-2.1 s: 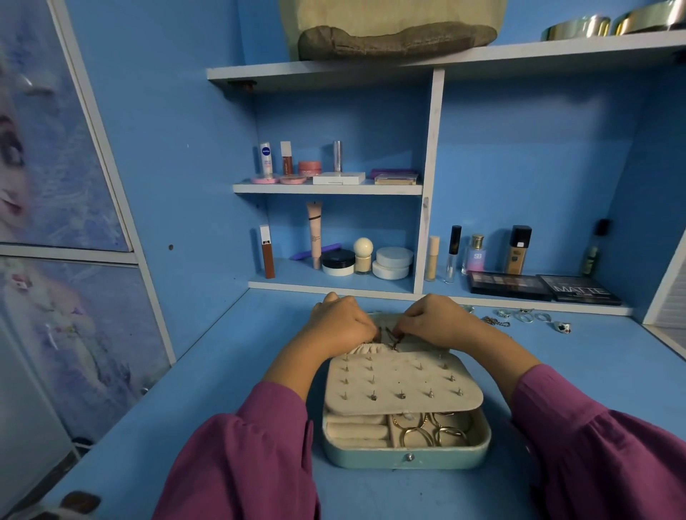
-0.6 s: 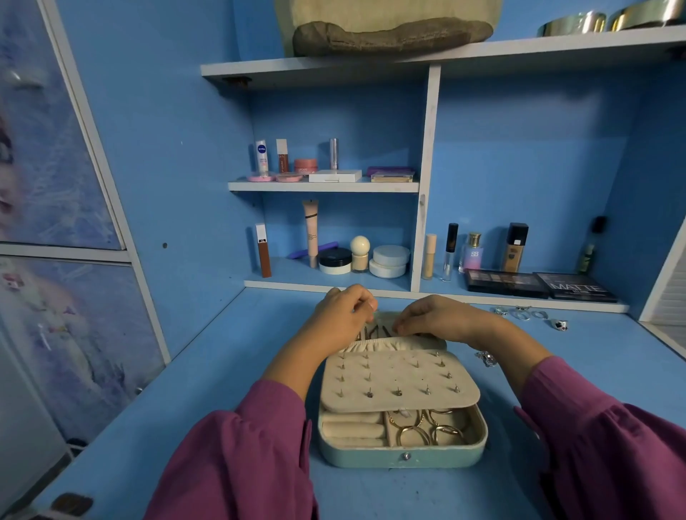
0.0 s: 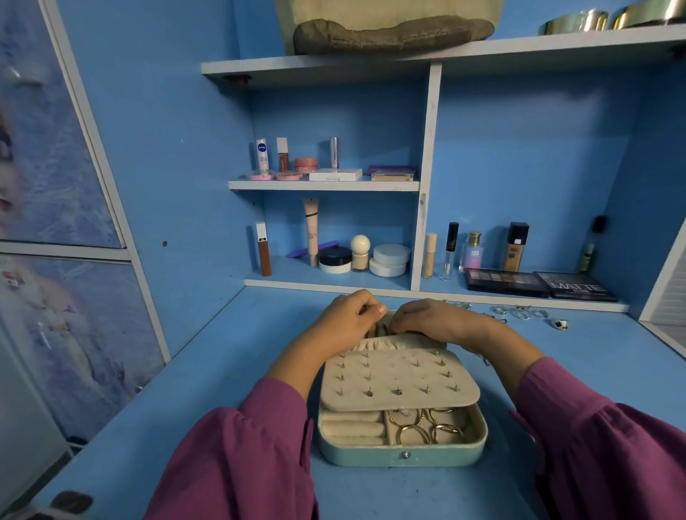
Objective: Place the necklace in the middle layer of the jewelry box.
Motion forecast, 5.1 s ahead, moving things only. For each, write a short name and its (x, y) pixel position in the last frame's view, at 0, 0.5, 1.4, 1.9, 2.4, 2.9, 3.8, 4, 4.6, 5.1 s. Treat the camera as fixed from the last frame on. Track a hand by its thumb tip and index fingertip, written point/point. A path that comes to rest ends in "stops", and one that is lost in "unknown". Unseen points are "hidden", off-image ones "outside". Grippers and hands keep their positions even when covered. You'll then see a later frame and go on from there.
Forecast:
thin dark chain necklace: hidden hidden hidden (447, 294) (399, 281) (381, 287) (381, 306) (372, 320) (373, 329) (369, 325)
left hand: (383, 304)/(382, 313) (385, 306)/(384, 316) (386, 293)/(392, 294) (392, 292)/(399, 291) (400, 291)/(403, 286) (362, 301)/(363, 303) (357, 295)/(357, 298) (349, 301)/(352, 306) (367, 292)/(343, 324) (360, 301)/(365, 309)
right hand: (390, 322)/(391, 332) (406, 315)/(402, 320) (487, 313)/(488, 317) (457, 267)/(454, 282) (403, 265)/(401, 278) (405, 273)/(401, 288) (414, 314)/(415, 320) (397, 324)/(395, 330) (384, 328)/(385, 334) (378, 318)/(380, 325)

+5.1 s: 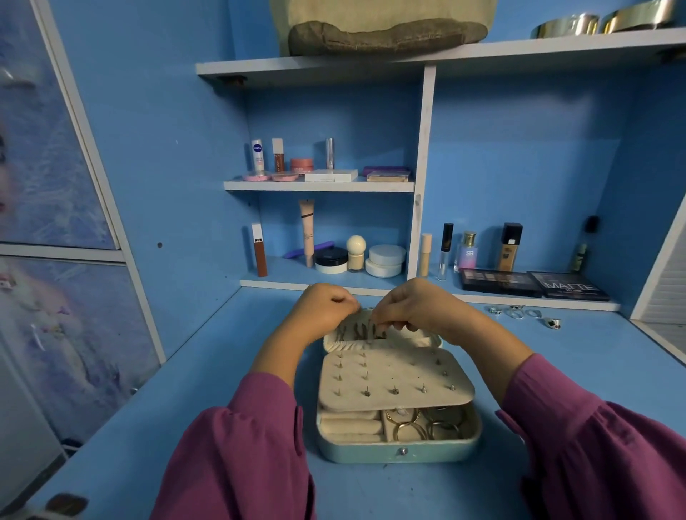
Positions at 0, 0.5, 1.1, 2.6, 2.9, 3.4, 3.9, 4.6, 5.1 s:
thin silver chain necklace: (483, 355) (483, 355) (483, 355) (483, 355) (483, 355) (480, 352) (452, 294) (421, 244) (418, 239)
left hand: (355, 302)/(361, 309) (368, 324)/(368, 314) (357, 323)/(368, 316) (376, 306)/(374, 317) (368, 294)/(372, 301) (367, 290)/(372, 296) (407, 282)/(411, 275) (428, 301)/(428, 295) (415, 296)/(421, 298)
right hand: (374, 318)/(375, 325) (367, 305)/(369, 311) (375, 336)/(372, 337) (402, 313)/(398, 308) (463, 331)/(466, 330) (466, 325)/(481, 336) (457, 229)/(453, 242) (433, 174)/(426, 188) (435, 167)/(426, 182)

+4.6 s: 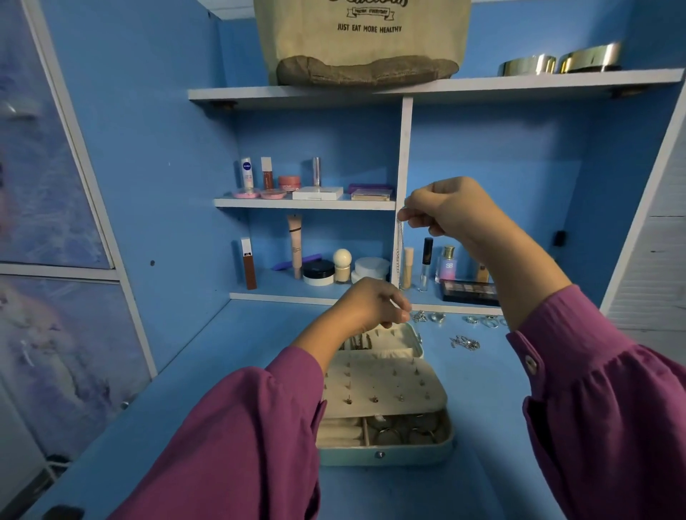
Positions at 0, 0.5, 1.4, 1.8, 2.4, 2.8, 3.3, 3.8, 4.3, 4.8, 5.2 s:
thin silver chain necklace: (399, 263) (396, 258) (394, 316) (387, 318) (383, 325) (381, 311) (381, 337) (380, 336) (381, 332) (376, 331) (376, 337)
left hand: (407, 314)/(408, 308) (396, 309)/(402, 311) (374, 341)/(388, 329) (384, 310)/(387, 309) (378, 314)/(376, 321) (366, 314)/(371, 317) (364, 329)/(365, 345) (370, 327)/(374, 336) (376, 330)/(376, 334) (372, 325)/(379, 325) (375, 327)/(384, 326)
right hand: (409, 199)/(403, 211) (411, 193)/(403, 206) (398, 262)/(395, 274) (390, 296)/(392, 308) (391, 318)/(390, 313) (398, 316)/(389, 320) (391, 334)/(398, 344) (388, 333)/(389, 338) (382, 319)/(386, 325) (380, 313)/(380, 316) (377, 326)/(383, 326)

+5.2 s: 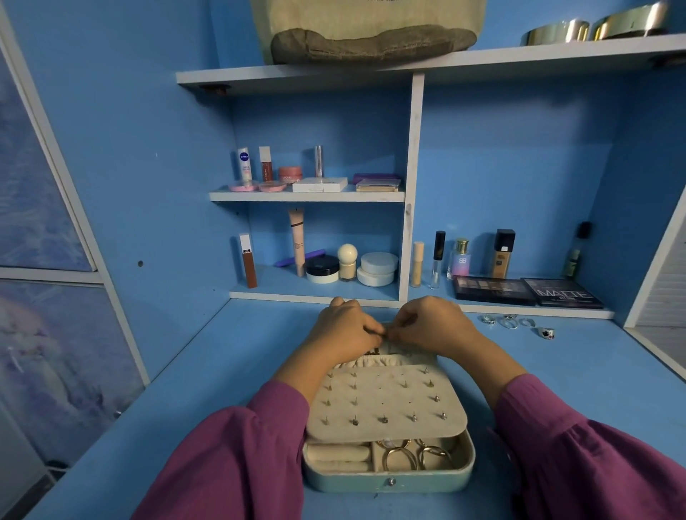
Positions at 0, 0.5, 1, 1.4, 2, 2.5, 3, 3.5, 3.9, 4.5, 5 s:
silver pendant necklace: (486, 348) (486, 348) (486, 348) (486, 348) (486, 348) (486, 348) (486, 348) (486, 348) (487, 347) (470, 341) (429, 339)
left hand: (384, 329)/(393, 328) (382, 328)/(388, 334) (382, 333)/(394, 330) (384, 341)/(391, 353) (387, 346)/(380, 355) (388, 345)/(379, 354) (392, 346)/(385, 353) (399, 358)/(404, 355) (397, 344)/(404, 341) (389, 319)/(395, 316) (403, 320)/(407, 309)
right hand: (386, 329)/(392, 328) (393, 324)/(389, 326) (407, 337)/(400, 342) (399, 341)/(400, 352) (406, 333)/(403, 349) (400, 333)/(403, 352) (402, 344)/(402, 355) (430, 315)/(425, 314) (468, 343)/(478, 338) (452, 303)/(455, 320) (397, 306)/(408, 294)

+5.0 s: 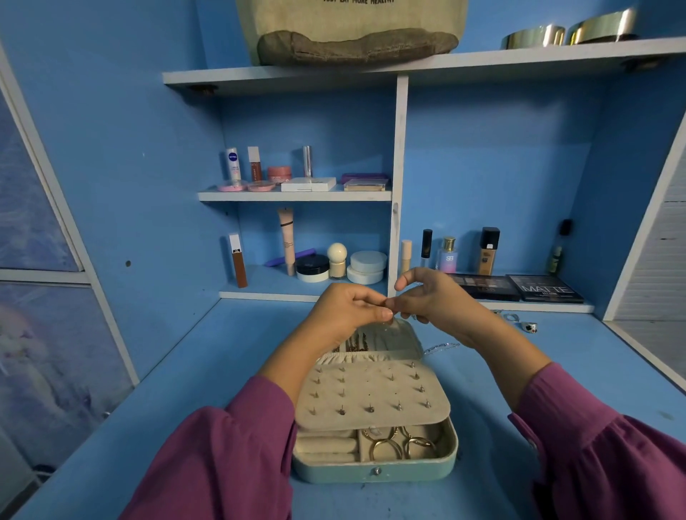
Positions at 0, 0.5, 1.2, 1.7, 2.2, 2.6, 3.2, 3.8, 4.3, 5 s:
silver pendant necklace: (413, 332) (386, 305) (384, 296) (367, 284) (395, 307) (404, 308) (405, 311) (399, 329) (396, 330) (397, 338)
left hand: (390, 316)/(393, 305) (378, 291)/(380, 289) (369, 279)/(372, 282) (328, 262)/(333, 264) (370, 301)/(371, 296) (391, 331)/(398, 326) (393, 332)/(400, 321) (387, 316)/(387, 316) (380, 321)/(390, 324) (382, 332)/(380, 348)
right hand: (384, 302)/(394, 291) (388, 303)/(386, 296) (400, 297)/(394, 296) (433, 309)/(431, 314) (429, 263)/(424, 269) (410, 264)/(406, 268) (402, 277)/(401, 282) (407, 313)/(406, 318) (402, 323)/(398, 326) (408, 324)/(413, 340)

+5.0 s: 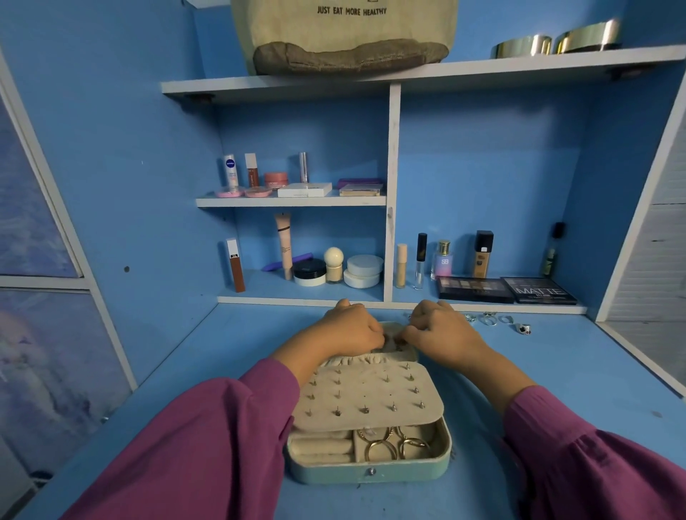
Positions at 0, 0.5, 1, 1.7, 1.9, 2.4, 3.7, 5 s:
left hand: (377, 335)/(376, 351) (385, 341)/(384, 353) (388, 344)/(376, 356) (390, 356)/(384, 357) (389, 356)/(387, 356) (388, 351)/(384, 357) (382, 341)/(357, 358) (378, 339)/(367, 355)
right hand: (403, 327)/(409, 342) (407, 333)/(403, 353) (389, 336)/(399, 350) (390, 316)/(389, 354) (392, 318)/(385, 339) (391, 323)/(396, 350) (385, 335)/(390, 349) (391, 332)/(393, 350)

